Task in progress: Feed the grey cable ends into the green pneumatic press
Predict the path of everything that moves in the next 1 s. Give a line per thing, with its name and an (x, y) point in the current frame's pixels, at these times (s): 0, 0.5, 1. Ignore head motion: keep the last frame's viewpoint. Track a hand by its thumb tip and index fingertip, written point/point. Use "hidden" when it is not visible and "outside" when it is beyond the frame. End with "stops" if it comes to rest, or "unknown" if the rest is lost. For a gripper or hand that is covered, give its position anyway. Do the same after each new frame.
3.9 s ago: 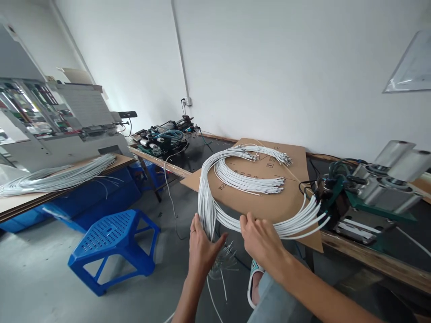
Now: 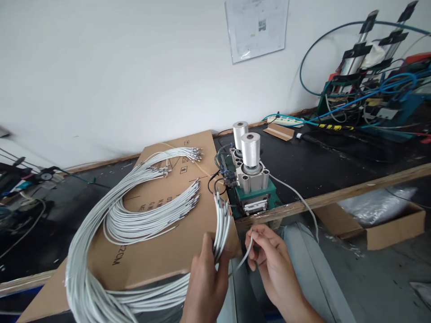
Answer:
bundle of long grey cables: (155, 298) (159, 288) (161, 291)
single grey cable: (244, 257) (242, 258) (235, 275)
left hand: (225, 246)/(224, 252) (242, 232)/(243, 236) (237, 241)/(240, 246)
right hand: (251, 230)/(250, 239) (244, 233)/(245, 243) (244, 244)/(245, 252)

